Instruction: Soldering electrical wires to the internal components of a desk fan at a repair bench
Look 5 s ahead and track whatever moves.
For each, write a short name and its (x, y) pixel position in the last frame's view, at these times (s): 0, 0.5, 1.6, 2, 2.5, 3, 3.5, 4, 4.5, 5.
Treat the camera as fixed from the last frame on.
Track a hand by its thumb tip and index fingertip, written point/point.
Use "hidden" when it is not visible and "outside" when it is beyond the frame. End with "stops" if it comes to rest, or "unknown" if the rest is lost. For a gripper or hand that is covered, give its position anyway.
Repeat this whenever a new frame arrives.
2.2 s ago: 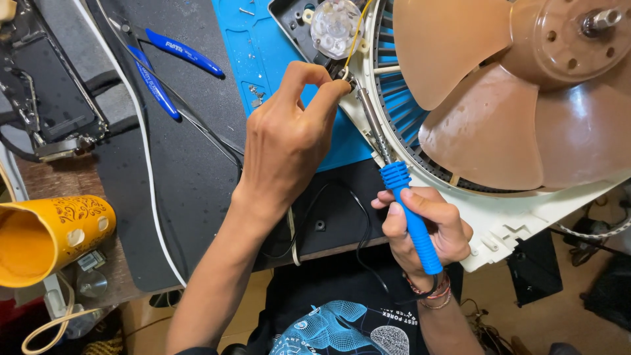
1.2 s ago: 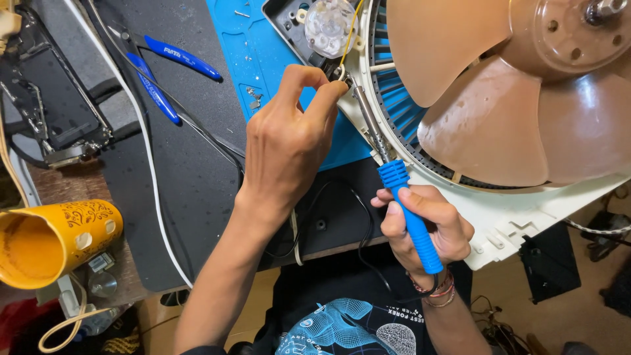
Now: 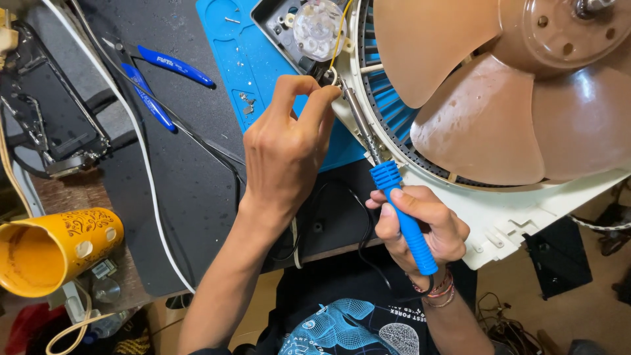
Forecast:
left hand: (318, 96)/(331, 91) (321, 90)/(327, 85) (319, 94)/(327, 87) (319, 94)/(325, 85) (318, 92)/(325, 84) (311, 92)/(325, 85) (311, 90)/(327, 85) (311, 91)/(328, 85) (309, 94)/(329, 86) (311, 89)/(321, 82)

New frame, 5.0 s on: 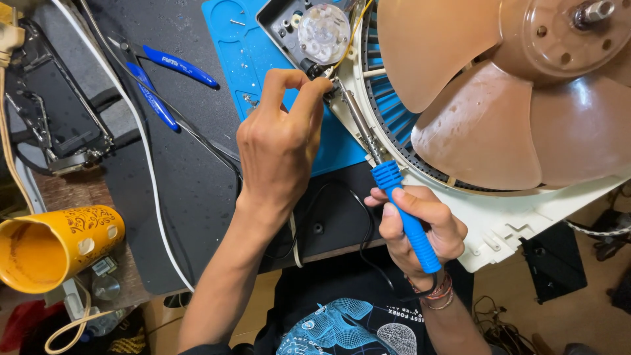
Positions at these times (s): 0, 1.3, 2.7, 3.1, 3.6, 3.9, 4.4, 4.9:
left hand: (314, 91)/(324, 84) (304, 84)/(314, 86) (298, 85)/(310, 86) (303, 85)/(311, 85) (306, 84)/(311, 85) (306, 84)/(311, 85) (307, 85)/(312, 86) (304, 103)/(300, 74)
right hand: (392, 196)/(392, 199) (390, 202)/(393, 205) (392, 205)/(398, 203) (390, 203)/(398, 201) (389, 202)/(397, 199) (391, 202)/(399, 200) (395, 203)/(403, 203) (395, 207)/(406, 202)

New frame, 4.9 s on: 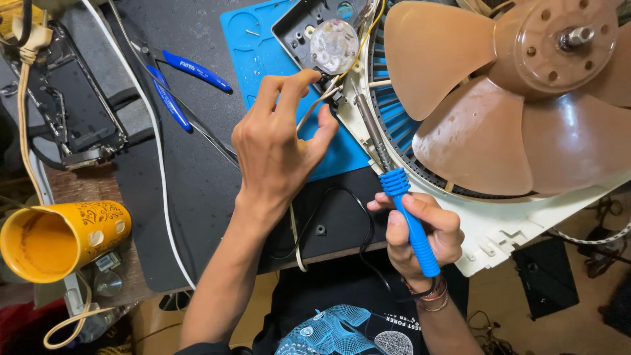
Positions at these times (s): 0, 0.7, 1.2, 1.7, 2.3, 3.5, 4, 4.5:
cream fan power cord: (293, 217) (293, 217) (293, 217) (291, 213) (290, 212) (288, 210) (287, 207) (285, 205)
left hand: (316, 107)/(314, 80) (309, 102)/(312, 80) (311, 103)/(314, 81) (321, 111)/(309, 119) (318, 109)/(305, 124) (309, 111)/(306, 138) (307, 112)/(305, 135) (305, 114)/(308, 131)

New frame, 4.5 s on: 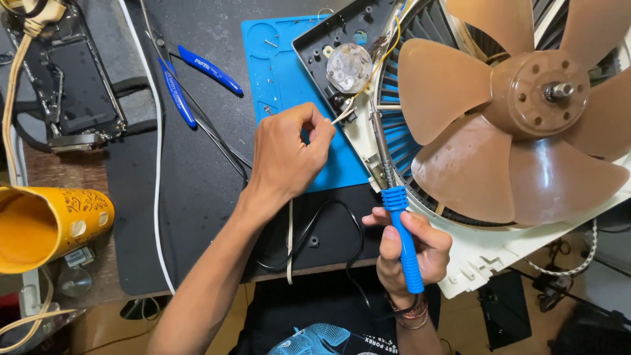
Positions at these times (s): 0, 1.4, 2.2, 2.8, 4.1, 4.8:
blue-handled soldering iron: (394, 198) (393, 198) (392, 197) (394, 197) (394, 201) (408, 312)
cream fan power cord: (291, 211) (290, 211) (291, 212) (292, 211) (292, 213) (287, 278)
left hand: (321, 125)/(321, 141) (325, 129)/(320, 144) (325, 130)/(319, 143) (329, 129)/(321, 144) (315, 119)/(297, 150) outside/(373, 326)
right hand: (393, 225)/(406, 221) (392, 225)/(404, 219) (392, 225)/(405, 218) (392, 224)/(406, 216) (370, 226)/(373, 222) outside/(374, 327)

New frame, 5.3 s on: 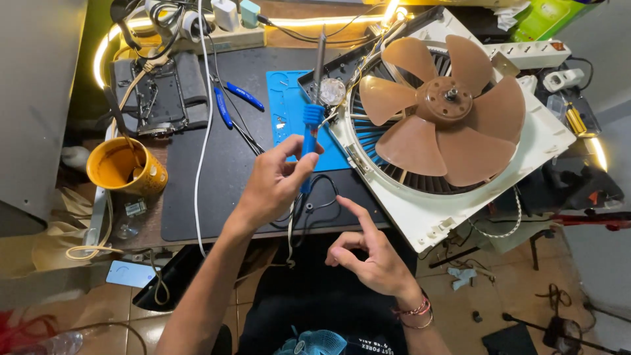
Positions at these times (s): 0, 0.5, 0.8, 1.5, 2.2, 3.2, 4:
blue-handled soldering iron: (314, 114) (269, 82) (218, 66) (90, 133) (233, 146) (293, 158) (268, 165)
left hand: (316, 155)/(322, 159) (295, 137)/(301, 125) (252, 124)/(258, 116) (106, 193)/(89, 205) (243, 168)/(247, 171) (277, 194)/(278, 181) (257, 164)/(254, 163)
right hand: (331, 250)/(338, 198) (336, 254)/(335, 250) (366, 261)/(363, 257) (279, 230)/(269, 200) (267, 183)/(261, 180) (272, 174)/(285, 180) (259, 172)/(273, 184)

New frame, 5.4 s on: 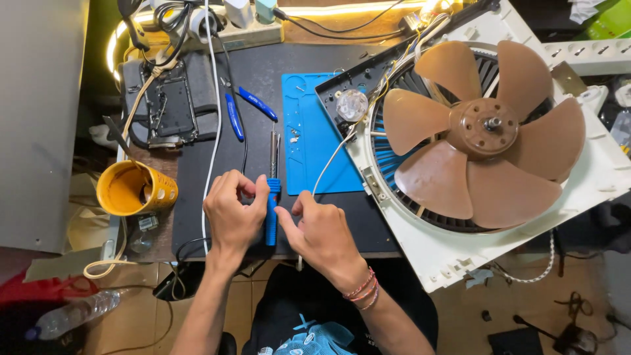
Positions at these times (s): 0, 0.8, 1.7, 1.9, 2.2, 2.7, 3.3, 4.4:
cream fan power cord: (317, 182) (306, 187) (296, 214) (281, 223) (289, 210) (295, 218) (234, 305) outside
left hand: (261, 179)/(250, 198) (314, 235)/(295, 257) (297, 306)/(292, 299) (248, 309)/(245, 298) outside outside outside outside
right hand: (278, 212)/(298, 217) (362, 249)/(367, 238) (329, 280)/(332, 254) (306, 282)/(320, 265) (242, 295)/(270, 284) (240, 301)/(269, 279) outside outside

